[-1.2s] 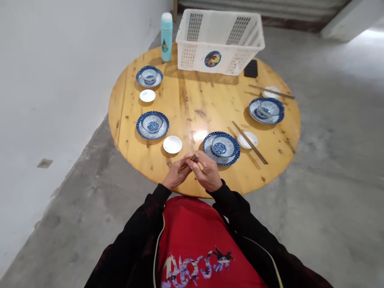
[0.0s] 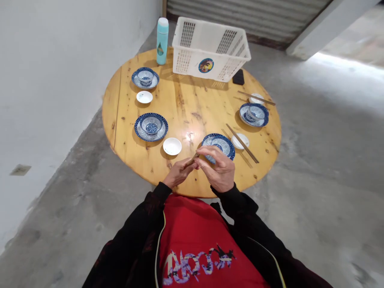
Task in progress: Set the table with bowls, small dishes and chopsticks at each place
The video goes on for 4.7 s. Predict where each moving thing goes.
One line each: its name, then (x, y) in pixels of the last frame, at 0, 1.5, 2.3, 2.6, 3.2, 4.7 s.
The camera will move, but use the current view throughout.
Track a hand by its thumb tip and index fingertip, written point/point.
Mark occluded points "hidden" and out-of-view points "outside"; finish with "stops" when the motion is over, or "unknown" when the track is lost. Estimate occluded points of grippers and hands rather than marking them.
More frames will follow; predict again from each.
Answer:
pair of wooden chopsticks: (192, 159) (271, 133) (181, 166) (175, 154) (172, 145) (171, 148)
pair of wooden chopsticks: (187, 164) (169, 160) (158, 184) (157, 170) (156, 151) (151, 155)
left hand: (198, 165)/(198, 169) (176, 162)/(179, 164) (162, 192)/(162, 202) (162, 176)/(161, 184) (160, 157)/(160, 162) (155, 157)/(157, 164)
right hand: (198, 159)/(195, 155) (331, 111)/(331, 113) (196, 140)/(201, 141) (187, 133)/(190, 133) (183, 130)/(186, 131) (184, 129)/(185, 132)

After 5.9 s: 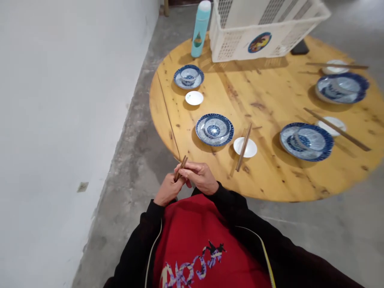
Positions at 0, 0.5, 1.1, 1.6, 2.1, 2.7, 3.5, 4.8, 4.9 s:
pair of wooden chopsticks: (181, 169) (181, 108) (174, 94) (186, 88) (188, 84) (192, 88) stops
left hand: (188, 173)/(188, 188) (147, 158)/(152, 153) (153, 128)/(157, 129) (168, 106)/(172, 108) (171, 96)/(170, 107) (176, 97)/(175, 105) (177, 94)/(176, 102) (171, 92)/(170, 100) (167, 92)/(166, 99)
right hand: (180, 171)/(177, 175) (182, 108)/(180, 109) (176, 94)/(174, 97) (188, 78)/(186, 87) (195, 77)/(196, 86) (201, 83)/(202, 90) (202, 86)/(201, 92) unknown

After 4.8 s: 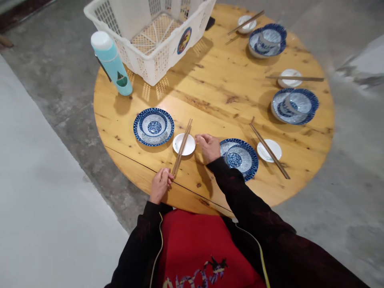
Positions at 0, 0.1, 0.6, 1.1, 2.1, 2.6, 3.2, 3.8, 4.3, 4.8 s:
pair of wooden chopsticks: (182, 148) (182, 148) (182, 148) (182, 148) (182, 148) (182, 148) (182, 148) (182, 148) (185, 136) (250, 143)
left hand: (169, 168)/(172, 173) (163, 172)/(166, 175) (170, 210)/(170, 209) (189, 224)/(188, 220) (240, 243)/(239, 242) (330, 258)/(319, 247) (312, 227)/(305, 224) (189, 167)/(176, 158) (179, 154)/(167, 147) (255, 162)/(250, 161)

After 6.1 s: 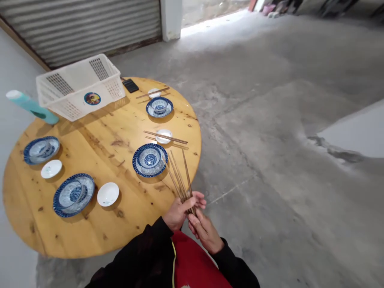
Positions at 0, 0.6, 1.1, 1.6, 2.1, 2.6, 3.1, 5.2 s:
pair of wooden chopsticks: (203, 149) (161, 151) (170, 140) (211, 96) (210, 84) (183, 68) (175, 63) (140, 60)
pair of wooden chopsticks: (166, 137) (166, 137) (173, 134) (207, 107) hidden hidden hidden hidden
left hand: (195, 196)/(200, 196) (171, 147)/(179, 151) (173, 134)/(178, 139) (220, 91)/(221, 103) (213, 78)/(217, 92) (182, 73)/(187, 80) (172, 72)/(175, 80) (141, 74)/(147, 77)
right hand: (189, 213)/(184, 211) (188, 150)/(188, 147) (188, 144)/(191, 148) (223, 121)/(222, 128) (218, 109)/(216, 116) (194, 83)/(192, 89) (166, 91)/(168, 93) (141, 68)/(146, 71)

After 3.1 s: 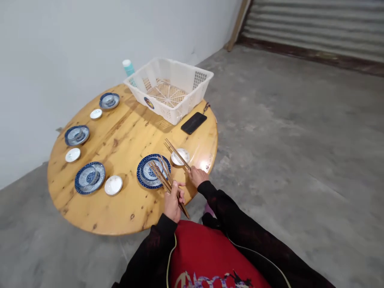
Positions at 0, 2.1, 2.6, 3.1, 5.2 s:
pair of wooden chopsticks: (169, 187) (197, 132) (200, 128) (188, 102) hidden
left hand: (176, 180)/(184, 187) (194, 130)/(197, 139) unknown
right hand: (189, 171)/(191, 174) (185, 131)/(191, 136) (187, 129)/(196, 134) (178, 105)/(188, 113) (184, 99)/(184, 99)

